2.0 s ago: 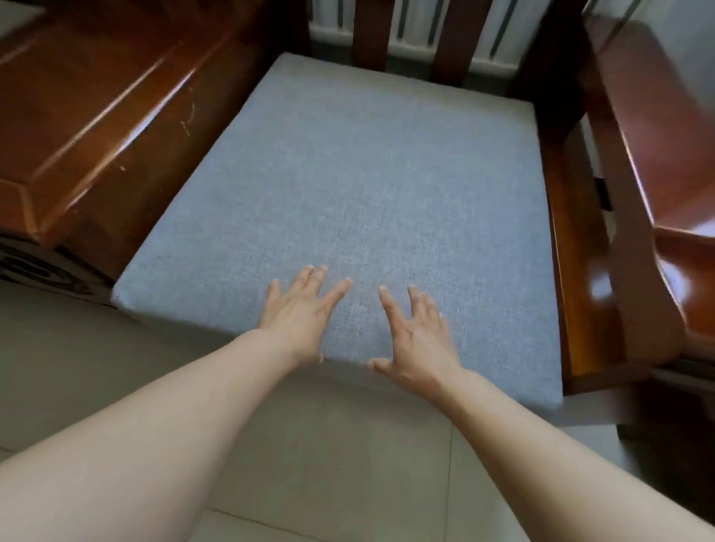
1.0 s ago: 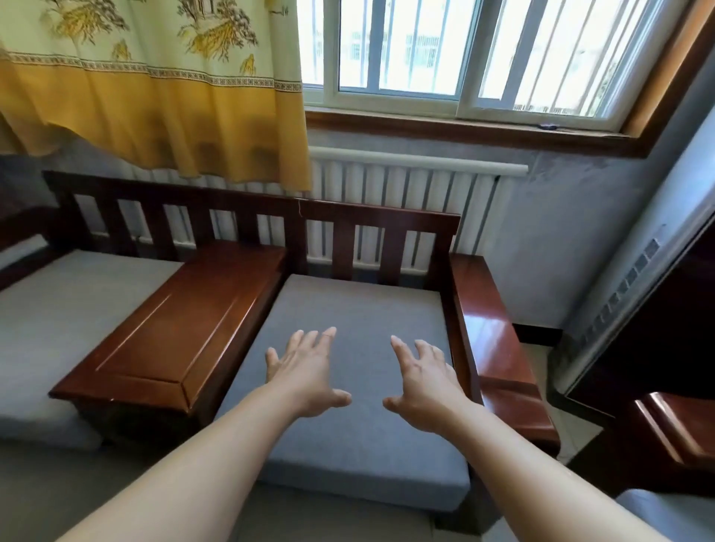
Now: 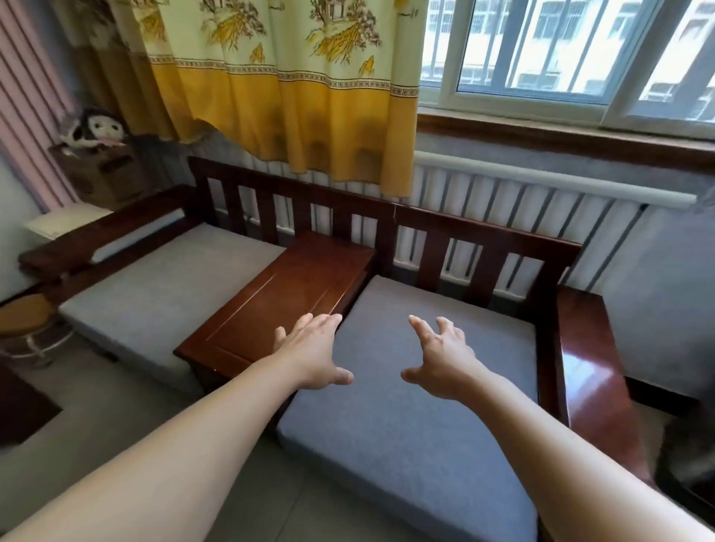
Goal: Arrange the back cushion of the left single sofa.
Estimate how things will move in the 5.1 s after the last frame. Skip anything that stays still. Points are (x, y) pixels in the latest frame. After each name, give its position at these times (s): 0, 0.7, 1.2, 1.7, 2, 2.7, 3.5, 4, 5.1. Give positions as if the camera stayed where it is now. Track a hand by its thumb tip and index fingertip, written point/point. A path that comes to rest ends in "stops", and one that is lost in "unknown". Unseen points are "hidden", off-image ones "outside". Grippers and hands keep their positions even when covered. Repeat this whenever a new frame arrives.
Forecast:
gray fabric seat cushion: (173, 293) (173, 293) (173, 293) (173, 293) (173, 293) (173, 293) (173, 293) (173, 293) (192, 295)
left hand: (355, 368)/(339, 306) (228, 293)/(206, 252) (147, 265)/(127, 235) (100, 241)/(82, 220) (65, 238)/(61, 218) (81, 248)/(94, 233) (84, 326)/(107, 305) (111, 340)/(119, 323) (96, 333)/(104, 337)
right hand: (399, 365)/(411, 309) (267, 295)/(272, 258) (184, 261)/(192, 234) (128, 238)/(140, 219) (98, 233)/(119, 216) (109, 250)/(134, 239) (100, 332)/(124, 310) (127, 337)/(137, 334) (111, 344)/(116, 345)

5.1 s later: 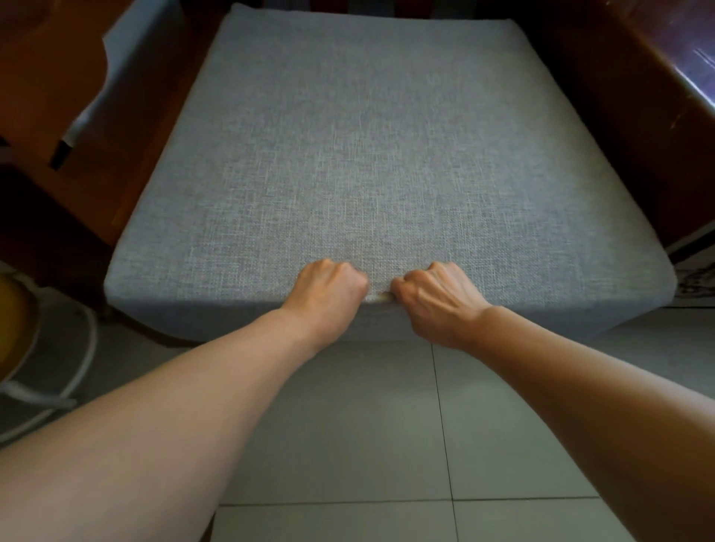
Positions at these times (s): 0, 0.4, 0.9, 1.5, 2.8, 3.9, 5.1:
gray fabric seat cushion: (380, 145) (381, 178) (396, 205) (401, 195) stops
left hand: (334, 279)/(351, 283) (336, 360)/(356, 356) (325, 417)/(352, 409) (375, 256)/(355, 182) (266, 24)/outside (496, 65)/(487, 40) (450, 111)/(433, 79)
right hand: (406, 286)/(399, 286) (436, 390)/(427, 384) (426, 415)/(409, 405) (465, 237)/(438, 179) (287, 7)/outside (514, 67)/(524, 53) (493, 92)/(511, 63)

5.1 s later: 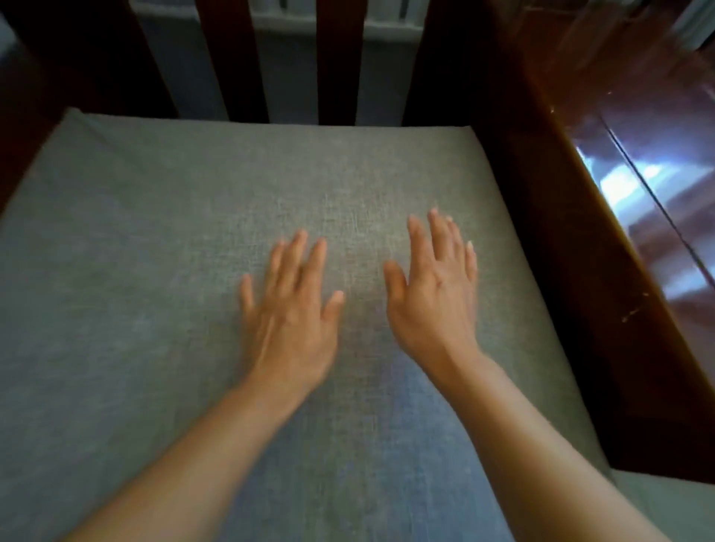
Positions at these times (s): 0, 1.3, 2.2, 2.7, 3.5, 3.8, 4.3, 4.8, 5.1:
gray fabric seat cushion: (268, 324) (268, 324) (268, 324) (268, 324) (268, 324) (268, 324) (268, 324) (277, 376) (281, 385)
left hand: (340, 281)/(321, 228) outside outside/(333, 483) outside/(500, 469) outside outside outside outside outside
right hand: (398, 253)/(423, 207) outside/(18, 456) outside/(444, 484) outside/(526, 486) outside outside outside outside outside

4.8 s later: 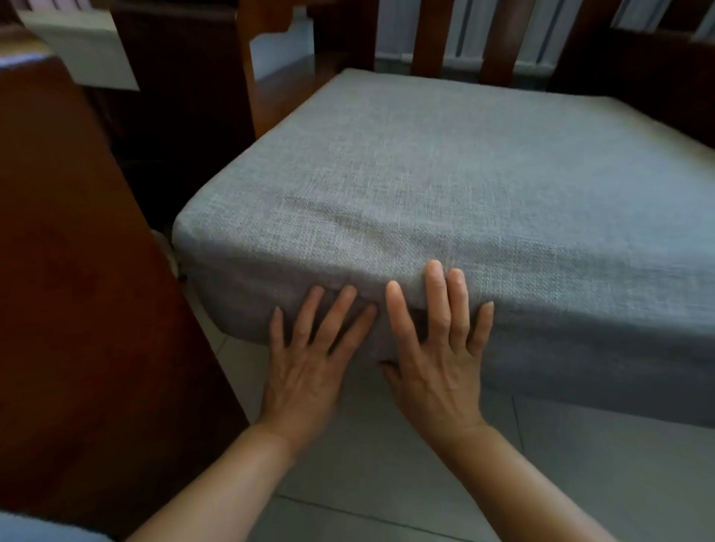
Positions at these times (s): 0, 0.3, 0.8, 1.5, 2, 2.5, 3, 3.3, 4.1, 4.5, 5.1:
gray fabric seat cushion: (480, 179) (481, 189) (469, 183) (513, 130) (554, 55) outside outside outside outside outside outside
left hand: (337, 368)/(368, 302) (331, 350)/(354, 295) (332, 311)/(355, 272) (317, 220)/(375, 96) (338, 29)/outside outside outside outside outside outside outside
right hand: (393, 347)/(395, 278) (411, 341)/(381, 301) (415, 320)/(376, 278) (451, 187)/(413, 92) outside outside outside outside outside outside outside

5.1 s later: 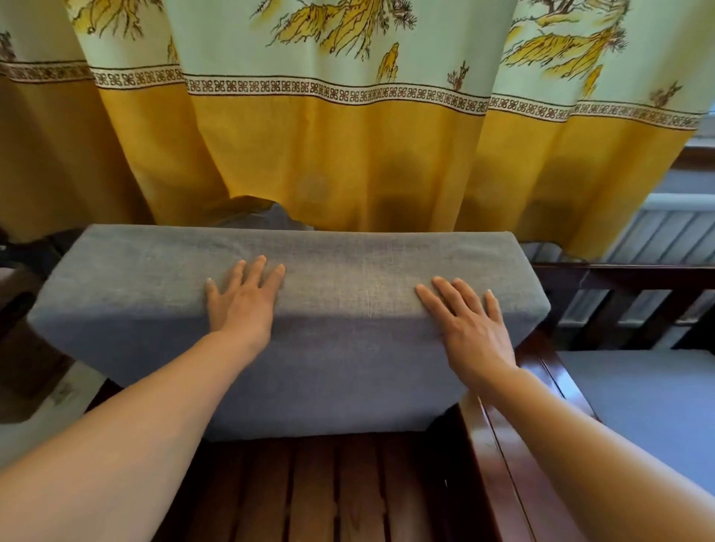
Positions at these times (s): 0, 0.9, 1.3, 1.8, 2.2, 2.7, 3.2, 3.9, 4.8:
gray fabric seat cushion: (307, 330) (363, 312) (357, 313) (374, 344) (391, 397) outside outside outside outside
left hand: (258, 322)/(276, 257) (455, 316)/(470, 301) (481, 276)/(478, 278) (489, 318)/(480, 319) (504, 401)/(491, 394) outside outside outside/(567, 538) outside
right hand: (446, 323)/(422, 273) (513, 307)/(519, 276) (535, 309)/(532, 310) (550, 352)/(553, 344) (569, 400)/(596, 425) outside outside outside outside

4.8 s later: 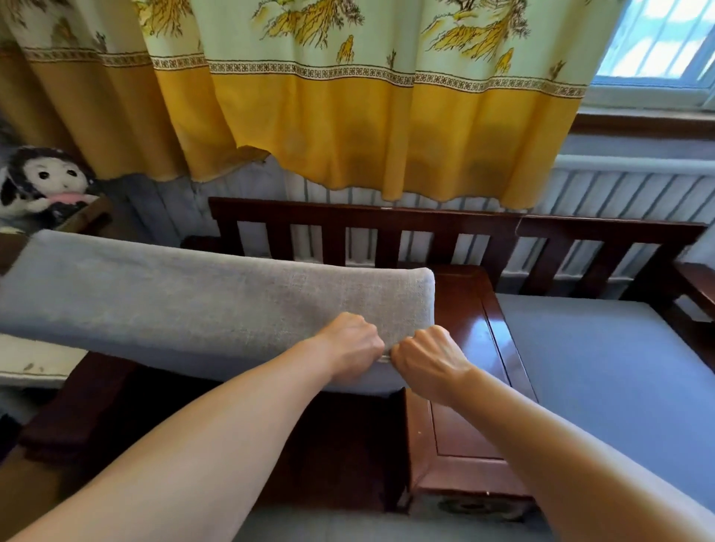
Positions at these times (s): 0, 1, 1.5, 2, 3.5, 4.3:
gray fabric seat cushion: (218, 318) (70, 507) (183, 366) (259, 297) (290, 256) (288, 256)
left hand: (367, 340)/(365, 341) outside (367, 362)/(373, 361) (347, 264)/(344, 245) (319, 200)/(321, 201) (358, 199)/(357, 205)
right hand: (403, 350)/(400, 358) outside (406, 364)/(391, 353) (413, 254)/(400, 251) (377, 211)/(372, 208) (373, 212)/(381, 209)

